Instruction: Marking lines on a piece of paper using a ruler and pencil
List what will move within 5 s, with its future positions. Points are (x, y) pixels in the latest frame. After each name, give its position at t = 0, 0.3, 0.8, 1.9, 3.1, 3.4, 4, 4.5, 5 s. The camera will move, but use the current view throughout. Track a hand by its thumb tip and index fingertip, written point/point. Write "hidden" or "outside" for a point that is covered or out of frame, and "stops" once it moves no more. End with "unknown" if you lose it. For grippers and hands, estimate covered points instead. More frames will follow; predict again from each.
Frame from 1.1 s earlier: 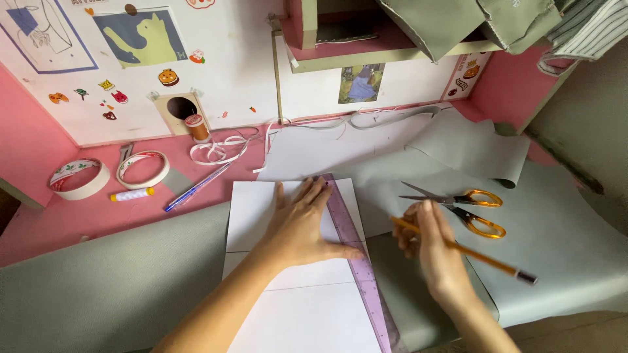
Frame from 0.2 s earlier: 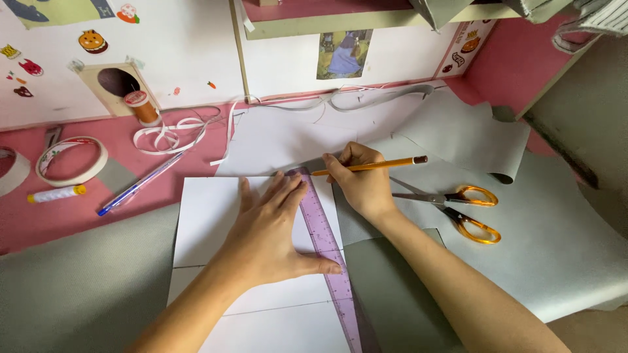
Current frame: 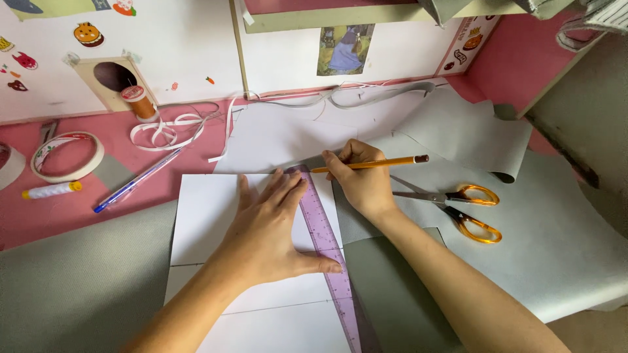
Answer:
orange pencil: (369, 165) (370, 164) (372, 164) (370, 164) (366, 172) (367, 190) (422, 259) (430, 251) (425, 252)
translucent purple ruler: (333, 265) (333, 264) (333, 264) (334, 264) (336, 267) (336, 268) (341, 277) stops
right hand: (325, 151)/(341, 170) (325, 152)/(338, 169) (328, 152)/(342, 171) (326, 153)/(340, 170) (323, 160)/(339, 176) (323, 171)/(343, 186) (363, 233)/(381, 258) (371, 225)/(388, 252) (365, 231)/(383, 256)

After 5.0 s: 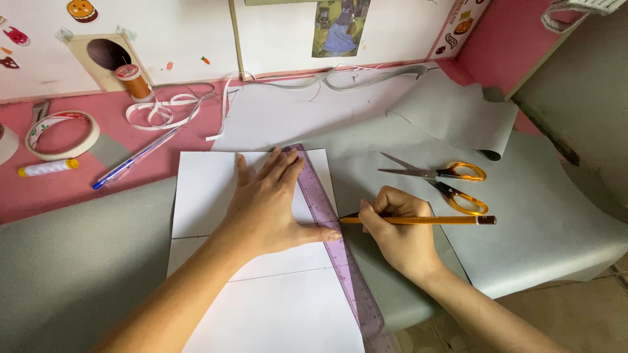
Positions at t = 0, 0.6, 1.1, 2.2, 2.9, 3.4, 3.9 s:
orange pencil: (417, 220) (363, 141) (358, 142) (399, 190) (376, 212) (360, 194) (346, 178)
translucent purple ruler: (339, 247) (333, 239) (333, 239) (335, 248) (278, 232) (216, 213) (132, 226)
white paper sheet with pencil lines: (258, 249) (258, 249) (258, 249) (258, 249) (258, 249) (231, 240) (202, 251)
left hand: (336, 240)/(301, 156) (337, 237)/(300, 155) (337, 238)/(299, 154) (336, 239)/(300, 156) (288, 192)/(252, 133) (223, 145)/(192, 167) (181, 182)/(169, 182)
right hand: (361, 202)/(378, 225) (308, 133)/(324, 149) (307, 134)/(321, 149) (343, 192)/(369, 207) (331, 230)/(330, 174) (321, 183)/(325, 155) (309, 174)/(316, 141)

